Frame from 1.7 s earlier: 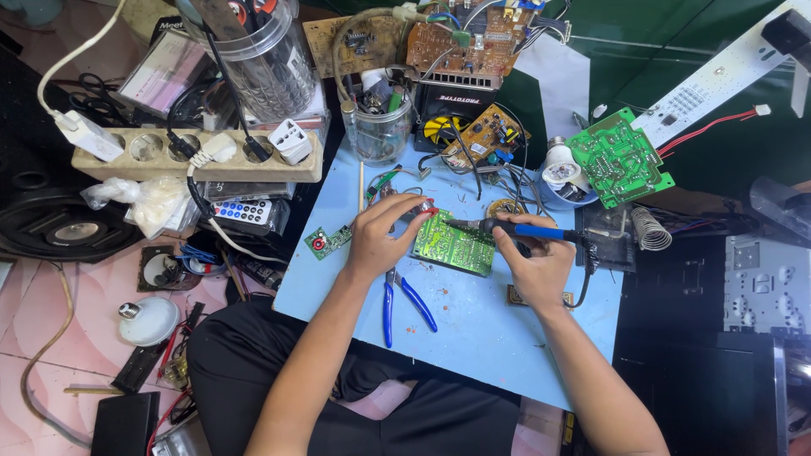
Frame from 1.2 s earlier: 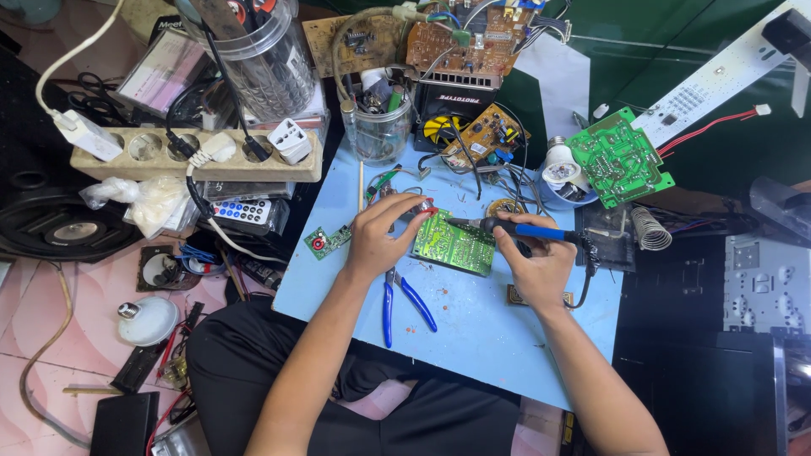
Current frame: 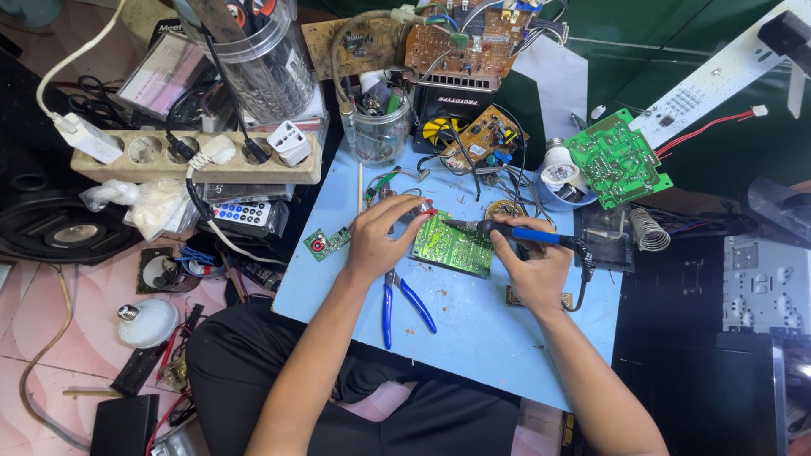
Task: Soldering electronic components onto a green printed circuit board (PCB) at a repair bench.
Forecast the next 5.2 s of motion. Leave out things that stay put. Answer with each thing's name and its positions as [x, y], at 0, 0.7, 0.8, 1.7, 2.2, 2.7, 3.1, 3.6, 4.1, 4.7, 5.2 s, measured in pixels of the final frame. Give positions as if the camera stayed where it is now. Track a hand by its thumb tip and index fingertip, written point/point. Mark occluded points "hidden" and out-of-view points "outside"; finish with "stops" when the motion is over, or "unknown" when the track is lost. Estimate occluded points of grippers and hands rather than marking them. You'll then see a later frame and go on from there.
blue-handled soldering iron: [514, 233] [513, 237] [513, 237] [515, 237] [512, 236] [523, 232] [537, 217] stops
red spool of solder wire: [424, 208] [424, 208] [424, 208] [424, 207] [424, 207] [421, 204] [418, 199] [414, 194] [420, 201] stops
left hand: [427, 213]/[426, 201] [428, 214]/[427, 201] [428, 214]/[427, 201] [427, 214]/[426, 201] [427, 214]/[426, 200] [421, 208]/[423, 196] [418, 207]/[412, 188] [406, 199]/[414, 189] [411, 205]/[413, 204] [417, 209]/[414, 216] [420, 210]/[414, 217]
right hand: [490, 232]/[505, 224] [488, 236]/[504, 229] [488, 237]/[504, 230] [490, 237]/[504, 227] [488, 236]/[504, 229] [497, 230]/[513, 223] [521, 215]/[540, 207] stops

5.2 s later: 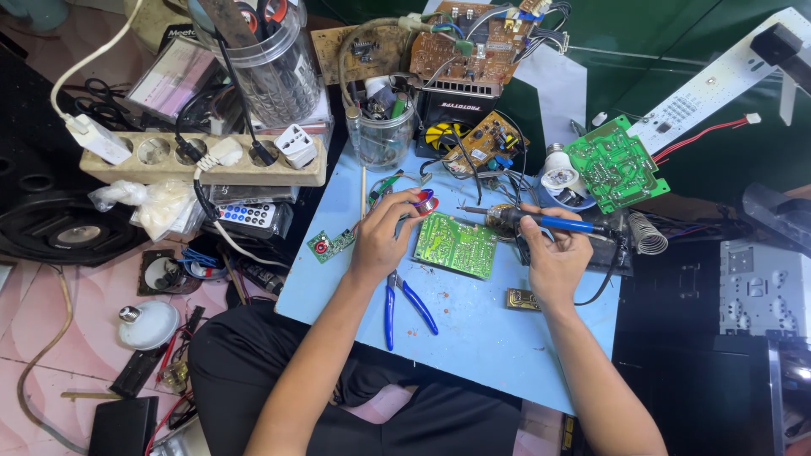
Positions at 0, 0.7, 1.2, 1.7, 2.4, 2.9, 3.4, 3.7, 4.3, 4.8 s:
red spool of solder wire: [426, 201] [427, 213] [423, 223] [414, 219] [406, 217] [395, 218] [397, 190] [407, 209] [398, 226] [405, 213]
left hand: [423, 212]/[418, 218] [424, 220]/[415, 223] [422, 215]/[412, 220] [406, 203]/[397, 207] [395, 195]/[390, 202] [384, 193]/[381, 201] [393, 198]/[389, 190] [413, 210]/[403, 204] [399, 198]/[393, 201] [401, 195]/[405, 190]

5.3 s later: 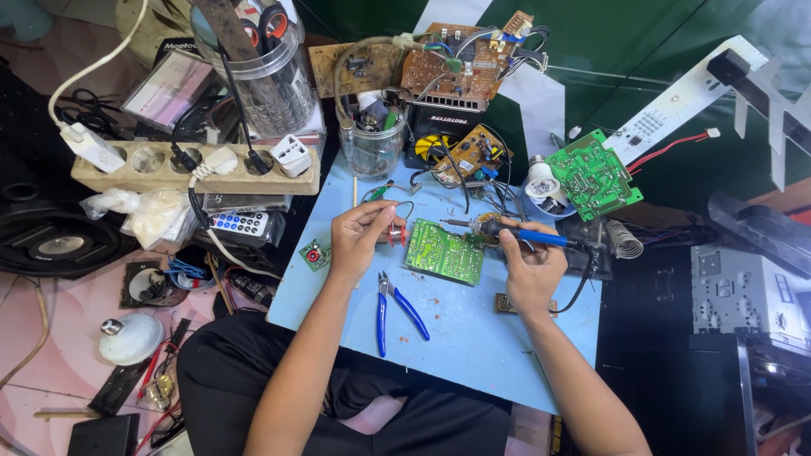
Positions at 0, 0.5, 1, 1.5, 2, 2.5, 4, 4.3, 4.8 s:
blue-handled soldering iron: [516, 233] [523, 227] [520, 228] [520, 229] [518, 229] [512, 229] [516, 207] [515, 217] [506, 217]
red spool of solder wire: [394, 233] [392, 218] [388, 217] [387, 214] [393, 212] [396, 222] [403, 196] stops
left hand: [395, 210]/[397, 204] [411, 225]/[392, 203] [402, 211]/[403, 202] [394, 205]/[398, 199] [392, 209]/[407, 210] [409, 221]/[412, 216] [417, 209]/[415, 184] stops
right hand: [503, 231]/[519, 227] [513, 226]/[528, 221] [511, 225]/[526, 220] [509, 226]/[524, 221] [509, 226]/[524, 221] [505, 226]/[517, 219] [507, 200]/[520, 199] [506, 210]/[520, 209] [493, 211]/[506, 209]

